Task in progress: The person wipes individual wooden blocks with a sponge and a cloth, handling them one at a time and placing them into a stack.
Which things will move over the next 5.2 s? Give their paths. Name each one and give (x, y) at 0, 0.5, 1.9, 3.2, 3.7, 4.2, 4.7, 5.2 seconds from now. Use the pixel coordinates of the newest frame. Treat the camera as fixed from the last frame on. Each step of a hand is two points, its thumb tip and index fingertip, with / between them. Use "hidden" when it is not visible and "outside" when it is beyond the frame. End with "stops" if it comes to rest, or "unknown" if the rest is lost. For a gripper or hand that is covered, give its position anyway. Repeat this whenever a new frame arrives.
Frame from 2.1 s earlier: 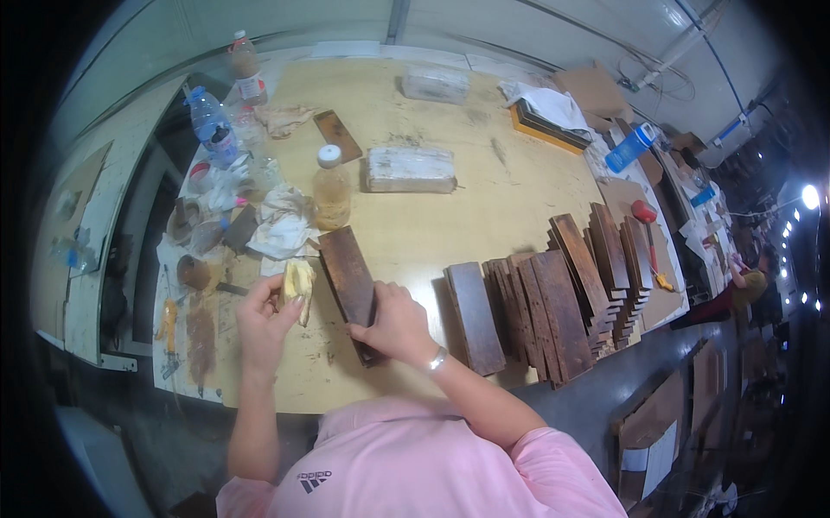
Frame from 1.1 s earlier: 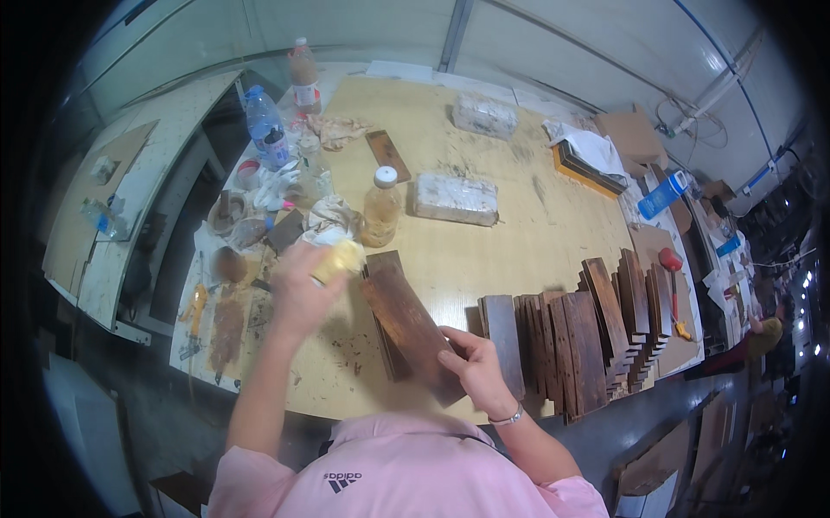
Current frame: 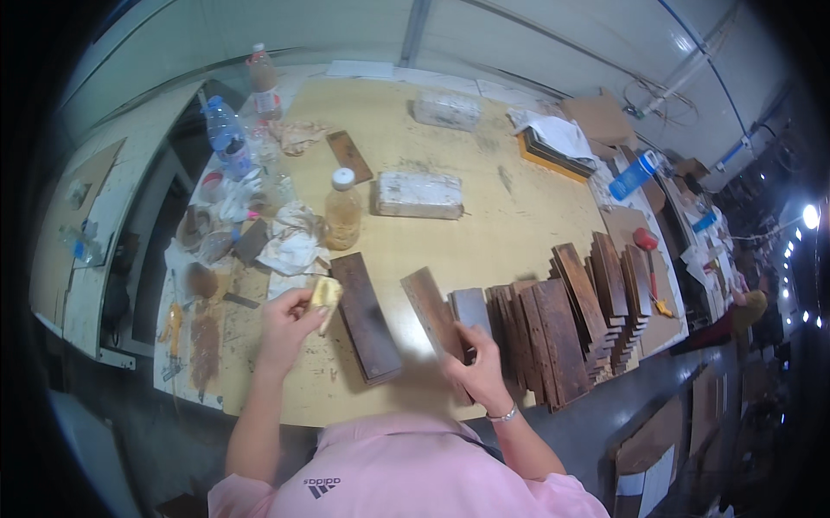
yellow sponge: (326, 294) (321, 298) (313, 278) (324, 302) (302, 312) (345, 324) (321, 292) (331, 300)
dark wooden block: (437, 330) (475, 338) (475, 338) hidden hidden hidden hidden hidden
dark wooden block: (366, 316) (366, 316) (385, 341) (477, 331) (481, 336) stops
dark wooden block: hidden hidden (360, 320) (360, 320) (365, 310) (378, 318) (374, 344) (376, 352)
left hand: (324, 312)/(323, 297) (318, 317)/(318, 300) (319, 296)/(312, 277) (327, 316)/(326, 302) (307, 324)/(305, 310) (348, 341)/(343, 325) (334, 318)/(321, 293) (322, 311)/(313, 288)
right hand: (446, 357)/(452, 330) (389, 353)/(413, 317) (423, 358)/(417, 343) (473, 347)/(497, 328) (372, 345)/(395, 324) (396, 332)/(393, 330) (391, 350)/(382, 341) (411, 369)/(408, 351)

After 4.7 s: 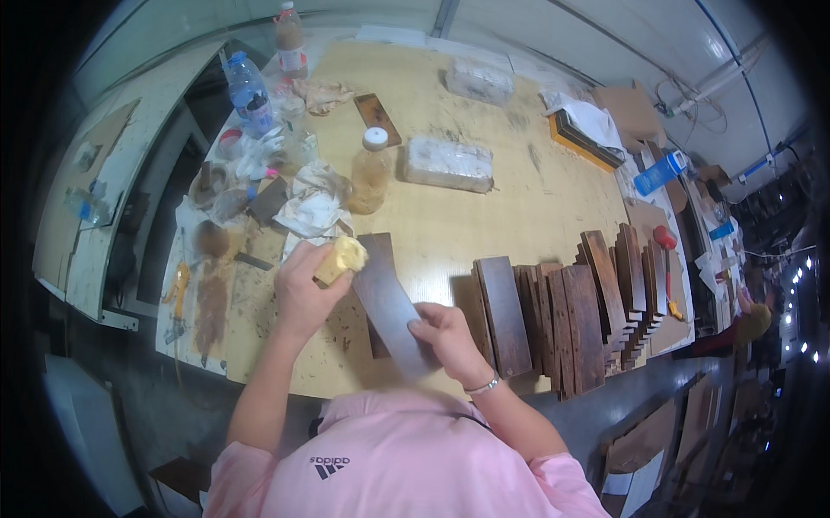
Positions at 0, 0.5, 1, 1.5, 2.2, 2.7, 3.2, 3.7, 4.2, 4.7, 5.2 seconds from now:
yellow sponge: (342, 258) (352, 266) (349, 276) (412, 324) (322, 276) (338, 290) (412, 353) (326, 254) (357, 273) (329, 269) (361, 277)
dark wooden block: (396, 316) (397, 325) (444, 282) (431, 297) (496, 310) (504, 314) stops
dark wooden block: (377, 259) (377, 259) (377, 259) (377, 259) (377, 259) (379, 287) (398, 291) (391, 319) (392, 319) (408, 324) (410, 303)
left hand: (355, 286)/(343, 259) (342, 277)/(334, 253) (344, 287)/(349, 280) (405, 343)/(402, 314) (322, 290)/(320, 275) (335, 304)/(331, 289) (397, 355)/(401, 318) (337, 281)/(328, 244) (346, 287)/(341, 250) (326, 285)/(321, 258) (359, 300)/(351, 262)
right hand: (411, 323)/(402, 313) (429, 344)/(428, 325) (445, 304)/(426, 305) (429, 318)/(408, 327) (486, 341)/(515, 323) (376, 322)/(406, 291) (417, 312)/(408, 312) (421, 340)/(416, 317) (434, 346)/(429, 323) (438, 345)/(437, 325) (429, 320)/(420, 306)

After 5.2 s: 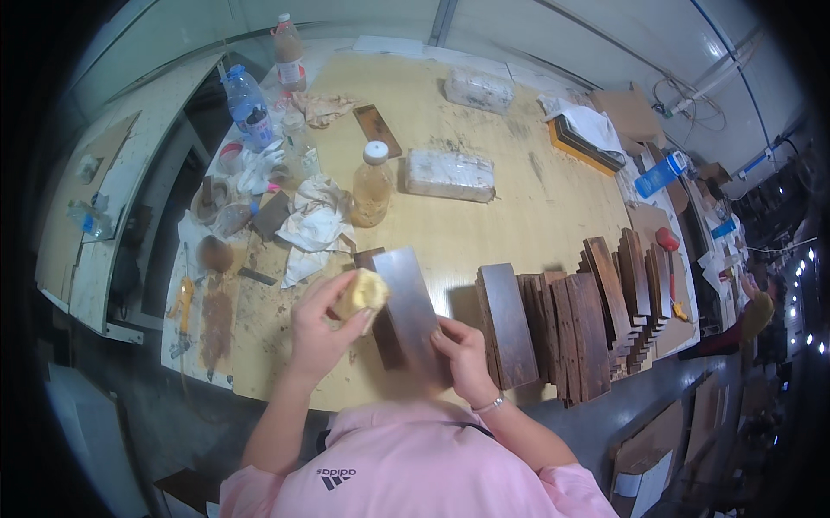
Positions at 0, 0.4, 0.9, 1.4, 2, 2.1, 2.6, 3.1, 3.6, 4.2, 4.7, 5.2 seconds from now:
yellow sponge: (363, 293) (401, 363) (325, 275) (343, 317) stops
dark wooden block: (414, 317) (447, 294) (357, 345) (284, 340) (283, 358) (280, 359) (304, 381) (309, 382) (315, 373) (316, 369) (302, 374) (310, 381)
flat metal putty blade: (210, 370) (210, 370) (210, 370) (206, 371) (217, 348) (228, 336) (297, 359) (299, 351) (304, 347) (313, 347) (319, 353) (323, 355)
left hand: (362, 315)/(353, 277) (400, 383)/(405, 347) (336, 292)/(323, 264) (216, 371)/(209, 367) (216, 358)/(221, 351) (222, 354)/(227, 344) (280, 361)/(291, 349) (280, 357)/(293, 343) (283, 350)/(298, 349) (291, 350)/(306, 349) (295, 349)/(314, 352) (298, 348)/(315, 353)
right hand: (433, 333)/(424, 318) (438, 308)/(419, 306) (425, 343)/(409, 352) (429, 335)/(428, 334) (414, 364)/(418, 349) (415, 366)/(417, 351) (428, 382)/(429, 366) stops

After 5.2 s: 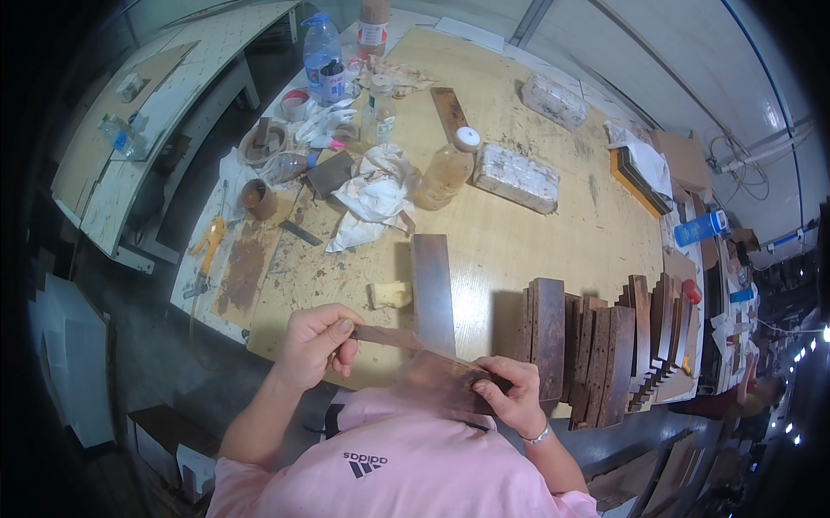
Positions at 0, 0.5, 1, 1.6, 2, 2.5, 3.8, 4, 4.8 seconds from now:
flat metal putty blade: (388, 337) (375, 326) (226, 286) (236, 276) (240, 274) (242, 275) (363, 346) (357, 338) (359, 340)
left hand: (347, 320)/(362, 329) (338, 316)/(353, 322) (223, 301)/(224, 288) (236, 293)/(236, 285) (237, 289)/(240, 281) (239, 291)/(242, 285) (322, 343)/(335, 331) stops

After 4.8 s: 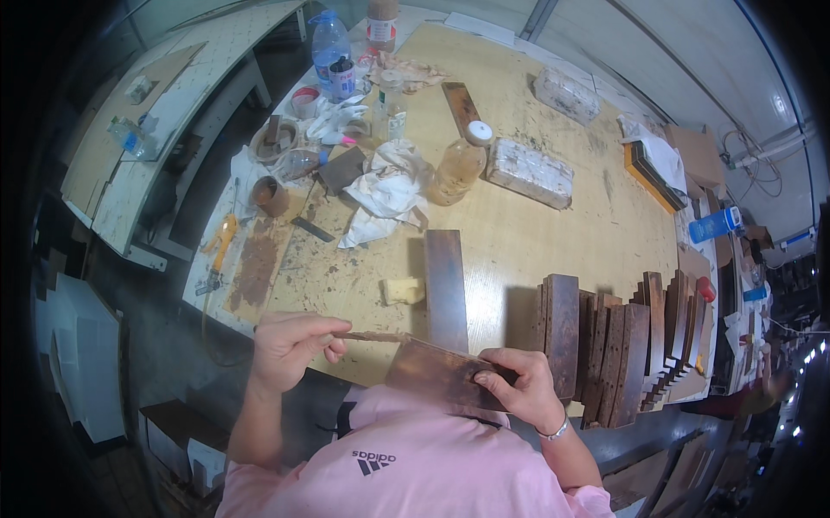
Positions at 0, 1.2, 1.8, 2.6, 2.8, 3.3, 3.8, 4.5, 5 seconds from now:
dark wooden block: (445, 376) (466, 376) (443, 369) (454, 374) (456, 376) (451, 372) (451, 370) (502, 324) (498, 309)
flat metal putty blade: (370, 337) (235, 306) (240, 318) stops
left hand: (329, 335)/(344, 325) (232, 320)/(231, 304) (414, 442)/(407, 423) (430, 486)/(456, 439) (433, 486)/(465, 427) (446, 508)/(493, 407) (411, 490)/(445, 395) (379, 247)/(377, 234) (396, 196)/(392, 165)
right hand: (479, 376)/(482, 359) (488, 379)/(491, 367) (476, 378)/(483, 361) (483, 376)/(487, 363) (480, 374)/(484, 364) (476, 371)/(479, 360) (477, 370)/(481, 359) (513, 339)/(511, 331) (505, 326)/(511, 313)

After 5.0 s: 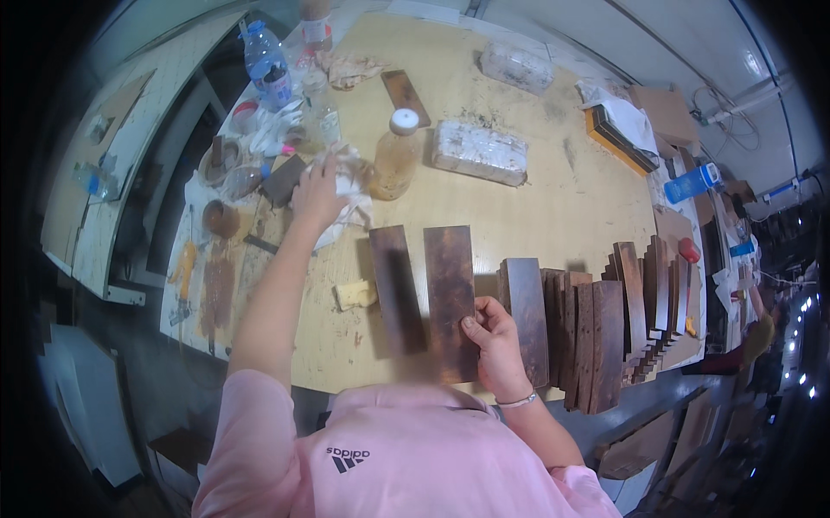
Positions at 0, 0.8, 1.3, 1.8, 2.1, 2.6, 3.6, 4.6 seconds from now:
dark wooden block: (451, 303) (424, 293) (422, 307) (419, 316) (446, 293) (468, 278) (445, 305) (416, 298)
stained white cloth: (340, 192) (379, 177) (346, 177) (364, 189) (366, 189) (356, 208) (356, 208) (340, 172)
left hand: (341, 197)/(333, 167) (363, 202)/(351, 178) (330, 190)/(314, 151) (349, 187)/(346, 166) (356, 195)/(343, 162) (382, 273)/(388, 261) (323, 270)/(317, 245) (335, 183)/(331, 154)
right hand: (461, 320)/(466, 305) (439, 317)/(438, 300) (446, 331)/(442, 311) (446, 340)/(443, 318) (457, 318)/(460, 296) (481, 275)/(445, 274) (468, 295)/(424, 298) (447, 285)/(405, 290)

